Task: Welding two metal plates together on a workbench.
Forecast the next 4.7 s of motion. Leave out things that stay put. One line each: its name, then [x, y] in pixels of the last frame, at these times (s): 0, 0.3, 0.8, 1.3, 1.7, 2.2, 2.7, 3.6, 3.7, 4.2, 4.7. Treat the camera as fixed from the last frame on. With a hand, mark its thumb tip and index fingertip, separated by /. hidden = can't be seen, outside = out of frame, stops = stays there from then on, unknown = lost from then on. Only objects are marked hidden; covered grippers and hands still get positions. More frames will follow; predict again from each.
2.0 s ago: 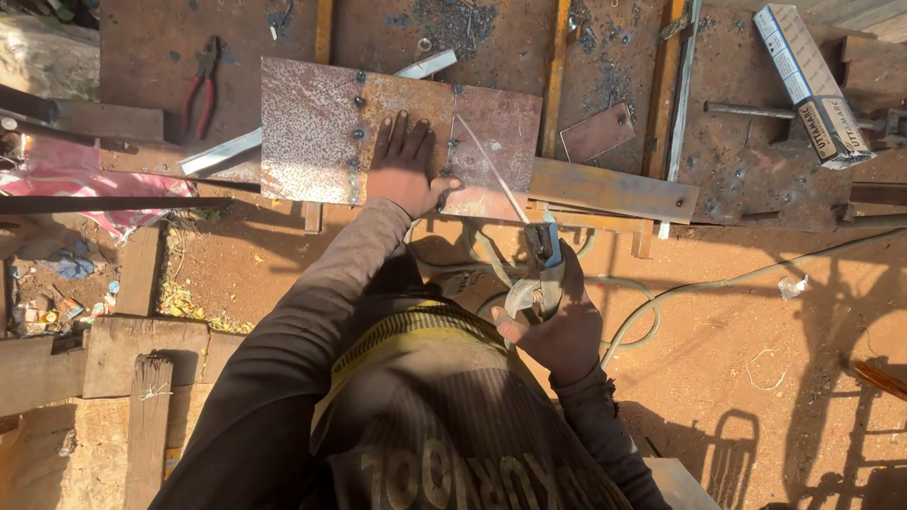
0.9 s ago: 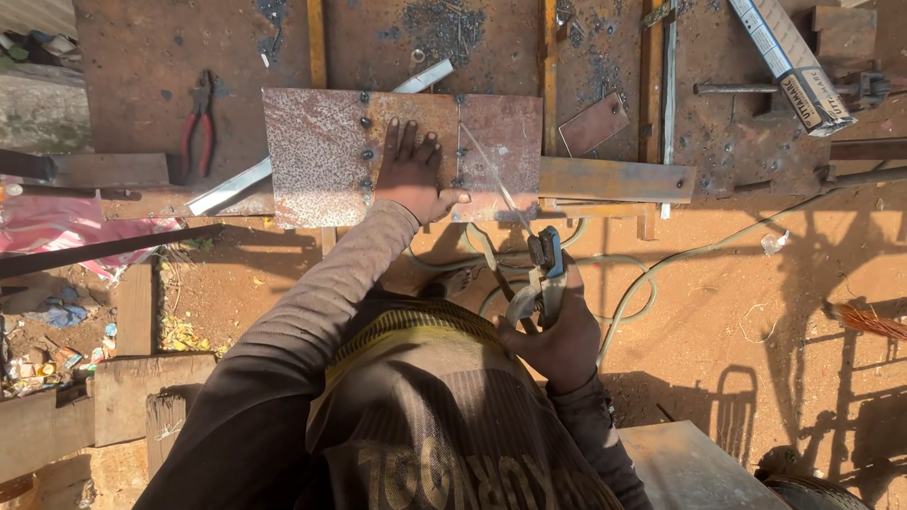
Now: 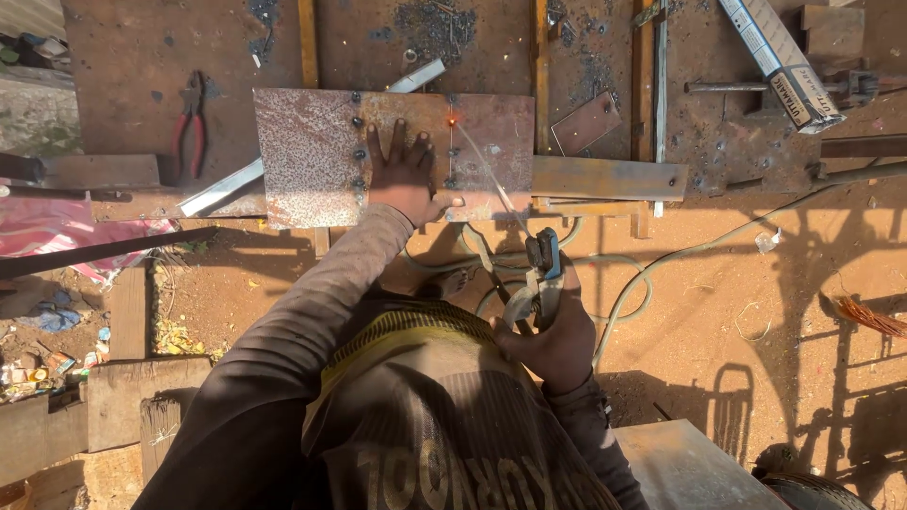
left hand: [457, 203]/[427, 143] [456, 201]/[427, 144] [454, 202]/[427, 144] [451, 206]/[427, 144] [465, 205]/[428, 144] [467, 222]/[430, 140] stops
right hand: [496, 322]/[544, 299] [495, 319]/[557, 264] [493, 318]/[537, 300] [493, 317]/[534, 294] [496, 317]/[531, 283] [514, 313]/[558, 264] [503, 318]/[555, 275] [494, 311]/[550, 248] [499, 312]/[549, 255] [512, 314]/[550, 286] [505, 310]/[555, 260]

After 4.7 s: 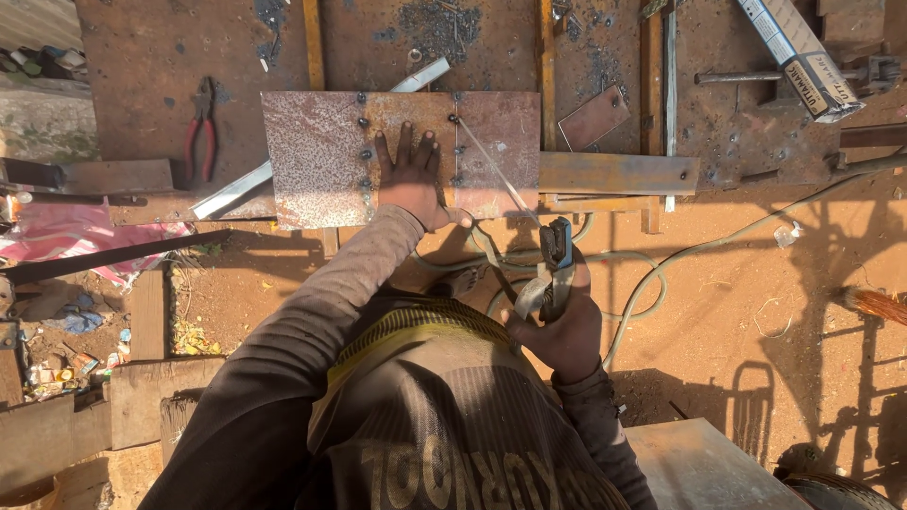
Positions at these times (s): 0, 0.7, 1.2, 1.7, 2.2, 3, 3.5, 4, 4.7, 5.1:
welding electrode holder with rod: [557, 259] [573, 257] [555, 259] [551, 257] [587, 258] [557, 257] [557, 258] [568, 259] [573, 264] [638, 301]
left hand: [468, 222]/[432, 144] [465, 222]/[431, 143] [467, 223]/[430, 143] [469, 222]/[430, 144] [467, 222]/[433, 143] [469, 223]/[434, 144] [470, 224]/[436, 148] [469, 221]/[434, 139] [472, 211]/[434, 159] [446, 243]/[428, 220]
right hand: [508, 312]/[557, 260] [528, 309]/[544, 309] [506, 309]/[560, 251] [505, 309]/[554, 254] [534, 298]/[569, 257] [509, 311]/[535, 305] [509, 312]/[536, 319] [512, 312]/[536, 318] [520, 314]/[550, 311] [565, 327]/[643, 280]

